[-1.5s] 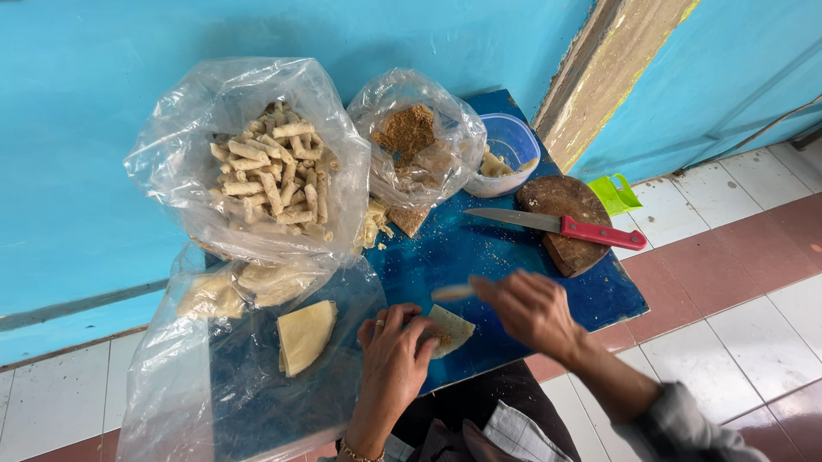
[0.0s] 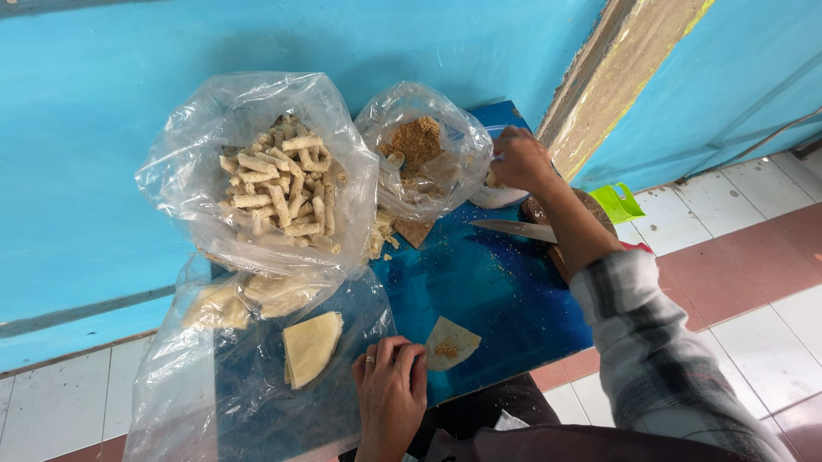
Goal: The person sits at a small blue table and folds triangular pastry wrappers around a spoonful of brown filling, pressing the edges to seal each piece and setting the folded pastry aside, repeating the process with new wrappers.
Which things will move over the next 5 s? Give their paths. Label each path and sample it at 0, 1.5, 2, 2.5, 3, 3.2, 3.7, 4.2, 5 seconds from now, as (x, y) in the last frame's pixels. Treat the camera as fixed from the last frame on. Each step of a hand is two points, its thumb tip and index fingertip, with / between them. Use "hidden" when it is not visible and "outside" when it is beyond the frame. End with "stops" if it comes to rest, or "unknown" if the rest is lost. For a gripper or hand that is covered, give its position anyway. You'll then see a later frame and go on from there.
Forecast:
triangular pastry wrapper: (450, 344) (450, 344) (446, 338) (443, 336) (440, 335) (439, 332) (437, 332) (436, 334) (440, 325)
left hand: (422, 360)/(420, 353) (420, 354)/(413, 348) (440, 351)/(433, 346) (444, 358)/(438, 343) (438, 362)/(439, 354) (437, 351)/(433, 348) (435, 341)/(426, 331) (435, 339)/(432, 338) (431, 332)/(431, 328)
right hand: (495, 160)/(493, 149) (483, 320)/(474, 308) (462, 345)/(470, 329) (455, 354)/(456, 345) (450, 371)/(447, 343) (450, 358)/(446, 343) (448, 351)/(443, 341) (441, 338)/(446, 330) (445, 341)/(446, 328)

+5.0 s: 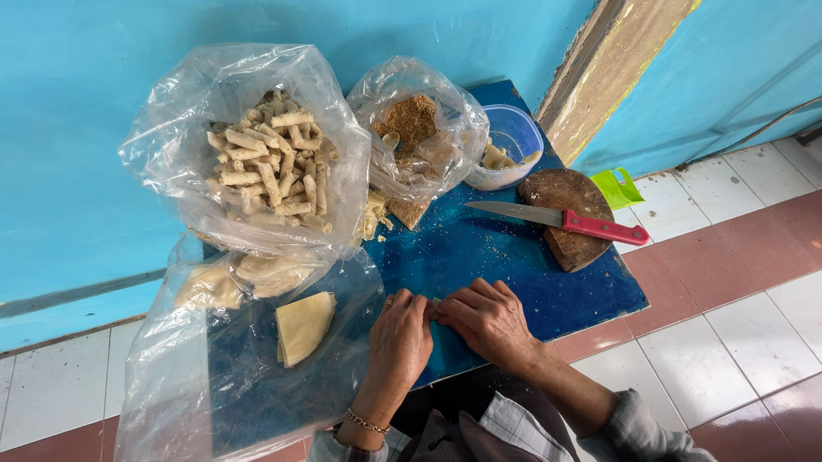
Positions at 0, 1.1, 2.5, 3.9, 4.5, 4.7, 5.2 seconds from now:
triangular pastry wrapper: (434, 307) (404, 298) hidden hidden hidden hidden hidden
triangular pastry wrapper: hidden hidden (397, 267) (443, 316) stops
left hand: (426, 314)/(425, 310) (385, 322)/(385, 330) (309, 324)/(294, 331) (426, 347)/(427, 329) stops
right hand: (439, 323)/(440, 311) (426, 299)/(410, 287) (415, 243)/(409, 246) (486, 162)/(491, 148) (463, 301)/(432, 293) (463, 301)/(432, 288) (457, 323)/(425, 307)

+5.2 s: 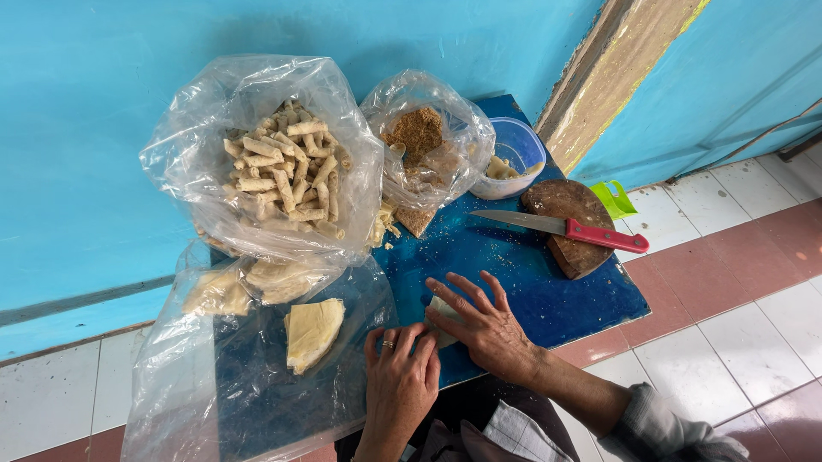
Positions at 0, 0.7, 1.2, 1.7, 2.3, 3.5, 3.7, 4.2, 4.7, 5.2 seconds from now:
small translucent plastic spoon: (396, 158) (396, 158) hidden hidden (431, 147) (449, 324) (449, 292) (415, 161) stops
left hand: (434, 351)/(433, 335) (432, 352)/(433, 339) (438, 354)/(438, 343) (435, 353)/(435, 340) (428, 348)/(430, 334) (424, 355)/(411, 321) (421, 355)/(408, 339) (427, 344)/(419, 342) (435, 342)/(429, 320) (443, 354)/(436, 339)
right hand: (460, 332)/(429, 316) (432, 166)/(421, 162) (405, 149)/(396, 146) (408, 150)/(400, 153) (451, 155)/(441, 151) (484, 341)/(468, 317) (488, 300)/(470, 281) (453, 286)/(456, 277) (464, 325)/(467, 309) (449, 345)/(452, 326)

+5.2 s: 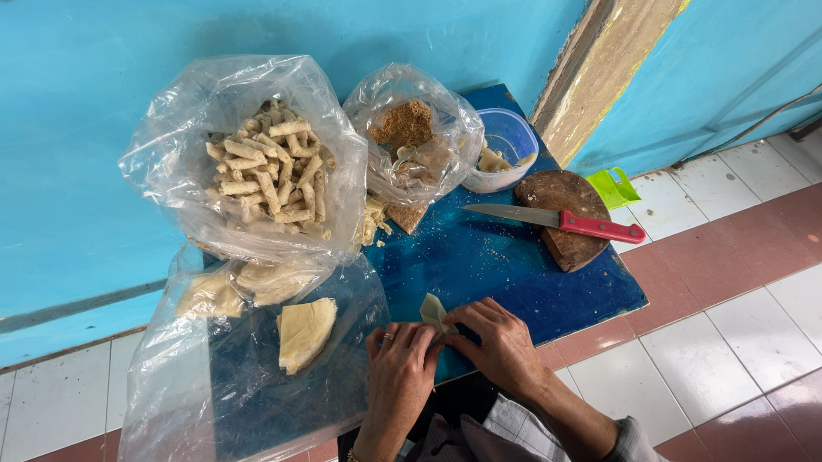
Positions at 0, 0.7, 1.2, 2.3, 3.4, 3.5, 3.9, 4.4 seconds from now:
triangular pastry wrapper: (435, 317) (429, 312) (431, 308) (430, 303) (419, 309) (413, 308) hidden hidden
left hand: (441, 348)/(434, 334) (432, 330)/(428, 326) (432, 323)/(427, 320) (429, 317)/(427, 307) (418, 307)/(413, 319) (402, 326)/(400, 334) (314, 350)/(301, 340) (319, 333)/(307, 331)
right hand: (446, 339)/(450, 320) (437, 323)/(440, 314) (434, 321)/(436, 312) (438, 310)/(434, 300) (425, 315)/(418, 294) (418, 309)/(403, 288) (313, 200)/(284, 186) (332, 324)/(330, 318)

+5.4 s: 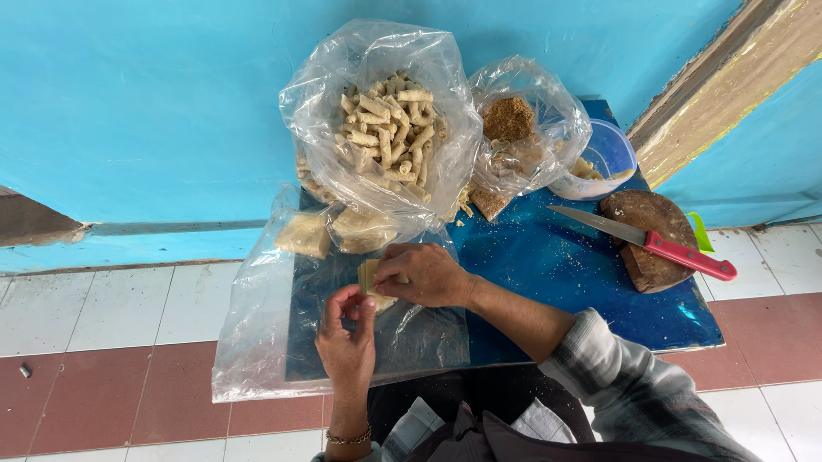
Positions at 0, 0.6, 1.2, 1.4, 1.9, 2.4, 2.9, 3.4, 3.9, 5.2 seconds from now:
triangular pastry wrapper: (378, 295) (451, 257) (488, 308) stops
left hand: (372, 299)/(360, 290) (359, 299)/(362, 292) (480, 333)/(479, 319) (466, 337)/(473, 320) (467, 341)/(473, 326) (469, 338)/(474, 325) (471, 338)/(477, 322) (472, 339)/(477, 325) (470, 339)/(474, 324) (471, 323)/(460, 324)
right hand: (382, 294)/(382, 285) (472, 233)/(464, 235) (530, 244)/(540, 218) (540, 213)/(553, 163) (524, 200)/(539, 155) (533, 204)/(545, 148) (542, 280)/(520, 259) (508, 305)/(479, 287) (524, 323)/(492, 304) (526, 142)/(516, 140)

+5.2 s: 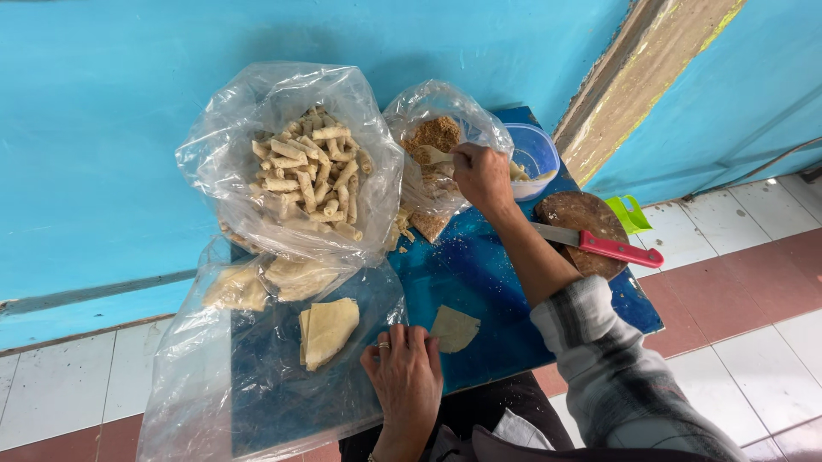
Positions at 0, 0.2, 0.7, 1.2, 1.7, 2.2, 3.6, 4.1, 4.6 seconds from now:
small translucent plastic spoon: (434, 155) (440, 157) (460, 246) (456, 319) (455, 320) (455, 318) (422, 165) stops
left hand: (436, 342)/(425, 345) (437, 339)/(428, 341) (433, 337)/(424, 341) (436, 328)/(422, 323) (442, 335)/(422, 312) (429, 341)/(417, 324) (437, 342)/(430, 336) (444, 346)/(437, 326) (436, 340)/(435, 326)
right hand: (463, 153)/(455, 152) (470, 159)/(462, 152) (501, 241)/(488, 241) (495, 317)/(479, 309) (496, 321)/(479, 314) (499, 314)/(484, 311) (467, 330)/(472, 320) (457, 340)/(462, 329) (450, 347)/(446, 336)

